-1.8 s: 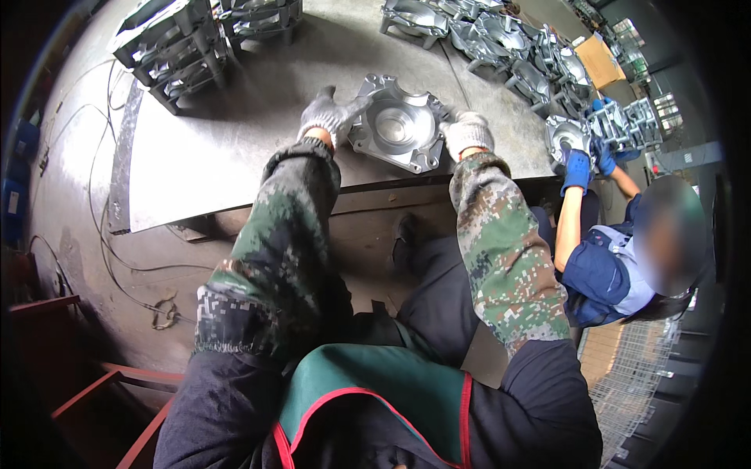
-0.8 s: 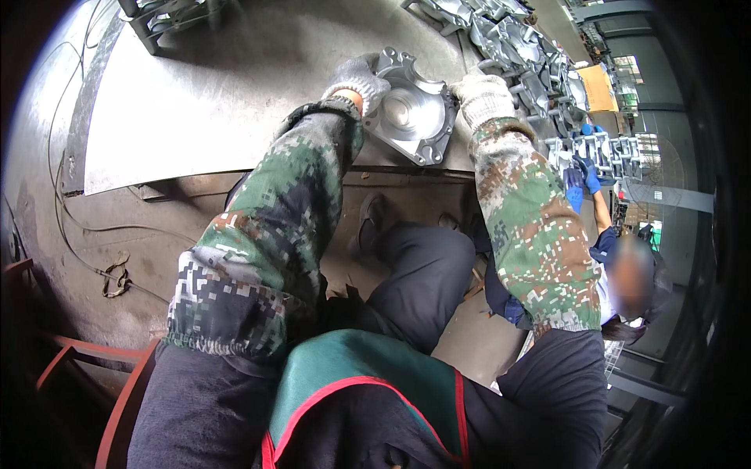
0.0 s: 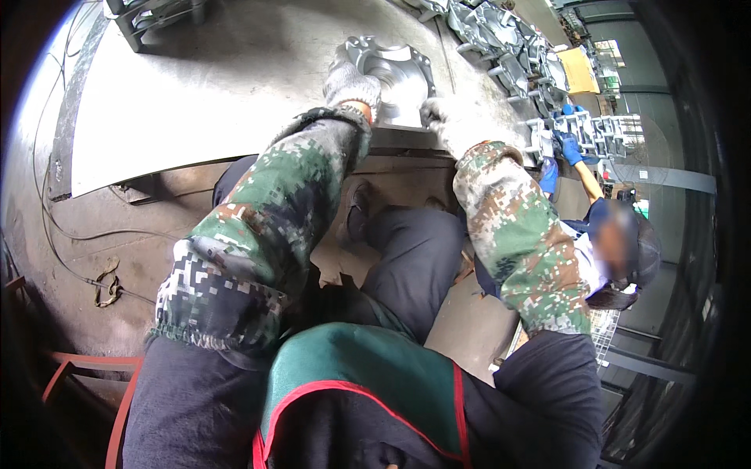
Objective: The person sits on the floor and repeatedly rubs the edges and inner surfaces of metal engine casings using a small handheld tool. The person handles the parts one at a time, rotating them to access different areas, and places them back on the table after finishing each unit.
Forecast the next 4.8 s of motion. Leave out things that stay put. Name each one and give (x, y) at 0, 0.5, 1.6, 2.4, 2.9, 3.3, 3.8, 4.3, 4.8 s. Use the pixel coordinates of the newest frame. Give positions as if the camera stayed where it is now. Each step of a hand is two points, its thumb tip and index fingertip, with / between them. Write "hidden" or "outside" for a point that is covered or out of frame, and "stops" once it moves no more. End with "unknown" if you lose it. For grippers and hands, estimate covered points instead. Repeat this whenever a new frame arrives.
silver metal engine casing: (390, 82) (380, 78) (368, 76) (394, 73) (384, 81) (361, 70) outside hidden hidden
small dark handheld deburring tool: (437, 114) (440, 104) (437, 97) (448, 109) (446, 89) (450, 126) (430, 112) (416, 104) (442, 124)
left hand: (370, 80)/(346, 45) (365, 81)/(335, 50) (349, 80)/(329, 57) (409, 125)/(410, 90) (388, 118)/(388, 113) (365, 103)/(365, 98) (200, 5)/(201, 5) unknown
right hand: (438, 119)/(431, 117) (433, 105)/(427, 102) (416, 97)/(418, 95) (442, 115)/(447, 106) (446, 90)/(446, 84) (439, 135)/(451, 119) (418, 115)/(428, 103) (403, 102)/(410, 93) (470, 107)/(451, 106)

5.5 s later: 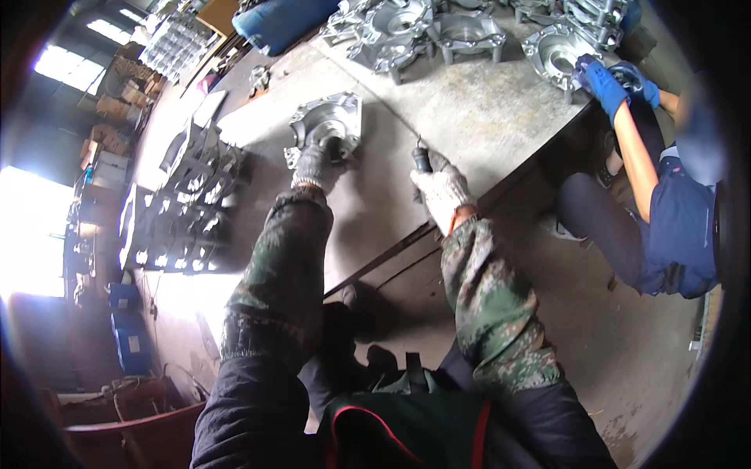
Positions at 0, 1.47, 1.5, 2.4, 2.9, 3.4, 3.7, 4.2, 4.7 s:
silver metal engine casing: (326, 129) (346, 202) (351, 199) (358, 204) (316, 218) (337, 210) stops
small dark handheld deburring tool: (422, 162) (415, 214) (420, 207) (438, 151) (415, 136) (356, 143) (355, 142) (357, 145) (366, 149)
left hand: (351, 163)/(335, 137) (399, 237)/(375, 214) (403, 235)/(378, 212) (392, 236)/(378, 228) (367, 198)/(330, 179) (314, 215)/(291, 195) (310, 215)/(295, 192) stops
right hand: (410, 174)/(410, 157) (415, 224)/(415, 205) (419, 220)/(420, 200) (426, 155)/(433, 150) (403, 144)/(420, 134) (355, 148)/(359, 141) (350, 147)/(353, 139) (356, 148)/(360, 142) (362, 147)/(366, 141)

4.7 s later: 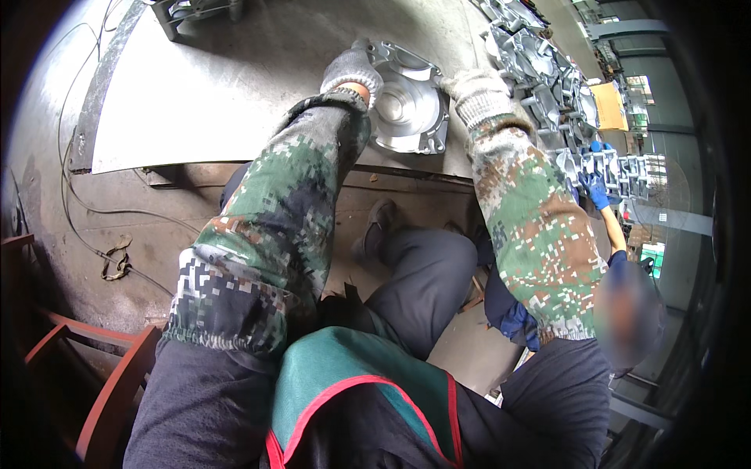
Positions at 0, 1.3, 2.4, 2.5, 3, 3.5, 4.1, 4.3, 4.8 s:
small dark handheld deburring tool: (447, 83) (468, 129) (455, 130) (454, 125) (458, 121) (443, 118) (454, 129) (456, 132) (449, 151)
left hand: (364, 78)/(363, 44) (376, 81)/(348, 64) (417, 155)/(405, 128) (414, 150)/(399, 125) (415, 160)/(405, 121) (401, 154)/(393, 118) (415, 161)/(409, 123) (415, 164)/(406, 132) (410, 169)/(399, 136)
right hand: (451, 81)/(450, 79) (457, 133)/(466, 128) (464, 139)/(464, 124) (463, 131)/(464, 118) (467, 130)/(467, 125) (453, 125)/(453, 127) (459, 137)/(466, 130) (461, 139)/(465, 137) (453, 155)/(448, 148)

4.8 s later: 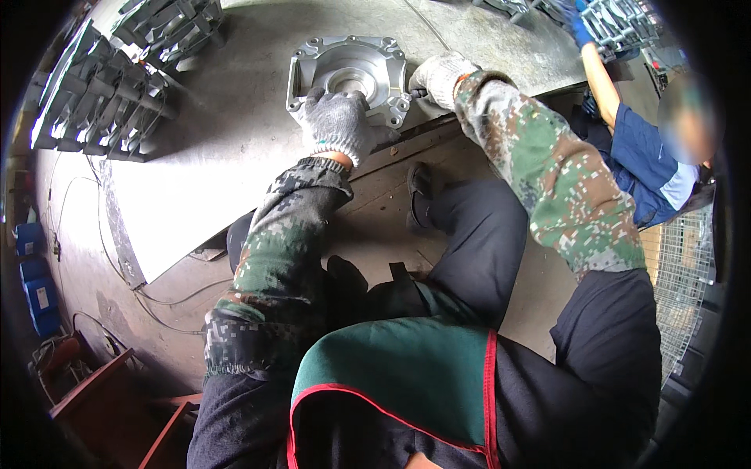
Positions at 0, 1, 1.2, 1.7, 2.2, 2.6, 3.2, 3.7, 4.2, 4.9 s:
silver metal engine casing: (349, 82) (347, 80) (339, 81) (341, 81) (350, 82) (349, 82) (336, 82) (333, 81) (340, 87) (357, 79)
small dark handheld deburring tool: (421, 93) (435, 69) (410, 78) (415, 116) (418, 84) (419, 75) (406, 85) outside (401, 43) (398, 44)
left hand: (388, 136)/(360, 112) (375, 140)/(346, 111) (367, 141)/(339, 115) (372, 137)/(344, 107) (380, 134)/(356, 98) (385, 135)/(359, 106) (366, 136)/(339, 108) (370, 135)/(339, 111) (310, 69)/(267, 65) (315, 77)/(303, 56)
right hand: (427, 94)/(420, 91) (426, 74)/(420, 61) (412, 88)/(407, 78) (407, 121)/(399, 117) (425, 92)/(423, 82) (425, 75)/(429, 76) (405, 100)/(401, 87) (401, 6)/(409, 2) (394, 54)/(401, 42) (412, 46)/(411, 43)

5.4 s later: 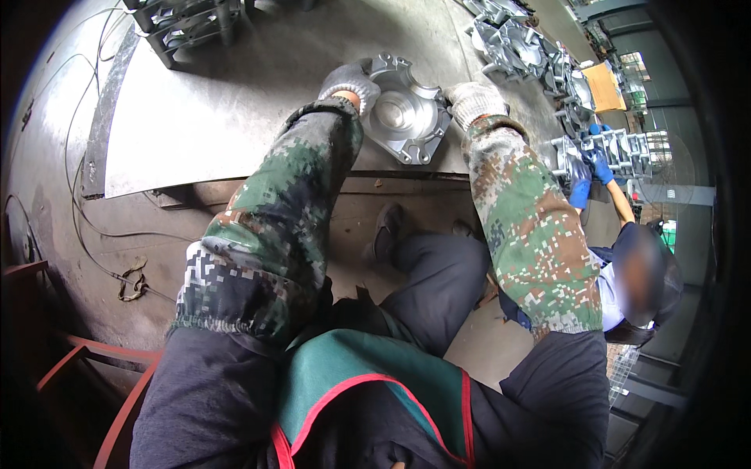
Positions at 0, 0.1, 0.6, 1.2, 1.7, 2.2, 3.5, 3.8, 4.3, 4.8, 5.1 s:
silver metal engine casing: (401, 110) (400, 110) (406, 106) (410, 111) (405, 113) (312, 84) (186, 96) stops
silver metal engine casing: (526, 47) (526, 47) (526, 47) (526, 47) (526, 47) (526, 47) (504, 34) (520, 54) (536, 94) (539, 75) (536, 56)
silver metal engine casing: (499, 55) (499, 55) (499, 55) (499, 55) (499, 55) (499, 55) (475, 39) (492, 59) (510, 99) (514, 110) (514, 110)
small dark handheld deburring tool: (447, 96) (445, 96) (453, 126) (453, 134) (475, 135) (458, 152) (497, 159) (501, 159) (502, 163) (503, 157) (483, 149)
left hand: (369, 87)/(368, 63) (368, 88)/(367, 64) (401, 102)/(346, 81) (383, 144)/(388, 113) (430, 164)/(411, 138) (316, 101)/(313, 92) (468, 61)/(477, 39) (475, 78)/(489, 48) (490, 119)/(501, 89) (528, 88)/(525, 73) (543, 37)/(536, 31)
right hand: (454, 101)/(455, 98) (452, 101)/(454, 99) (446, 137)/(445, 127) (461, 140)/(459, 136) (469, 144)/(471, 132) (445, 153)/(455, 141) (510, 146)/(503, 140) (513, 144)/(503, 142) (522, 151)/(514, 147) (526, 151)/(518, 148) (506, 137)/(496, 135)

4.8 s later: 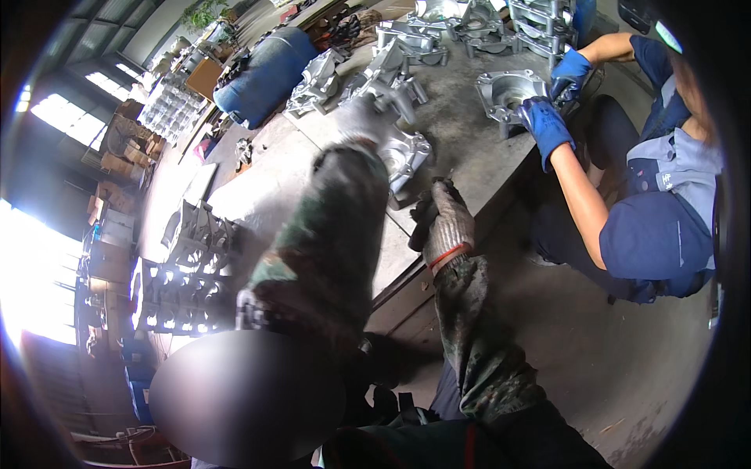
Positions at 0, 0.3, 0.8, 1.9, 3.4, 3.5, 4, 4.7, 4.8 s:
silver metal engine casing: (385, 84) (335, 102) (297, 249) (292, 294) (302, 304) (303, 303) (297, 304) (303, 300) (297, 303)
small dark handheld deburring tool: (425, 218) (409, 229) (405, 229) (379, 237) (375, 246) (380, 245) (390, 258) (396, 229) (385, 228)
left hand: (396, 107)/(380, 99) (309, 88)/(308, 89) (299, 256)/(295, 250) (329, 317)/(319, 282) (361, 298)/(350, 286) (360, 298)/(351, 287) (349, 296)/(345, 287) (341, 294)/(342, 287) (339, 297)/(339, 289)
right hand: (441, 181)/(434, 186) (417, 191)/(410, 198) (398, 193)/(394, 196) (373, 247)/(378, 233) (378, 248)/(387, 239) (382, 250)/(392, 241) (390, 255)/(386, 254) (393, 241)/(390, 226) (393, 235)/(388, 223)

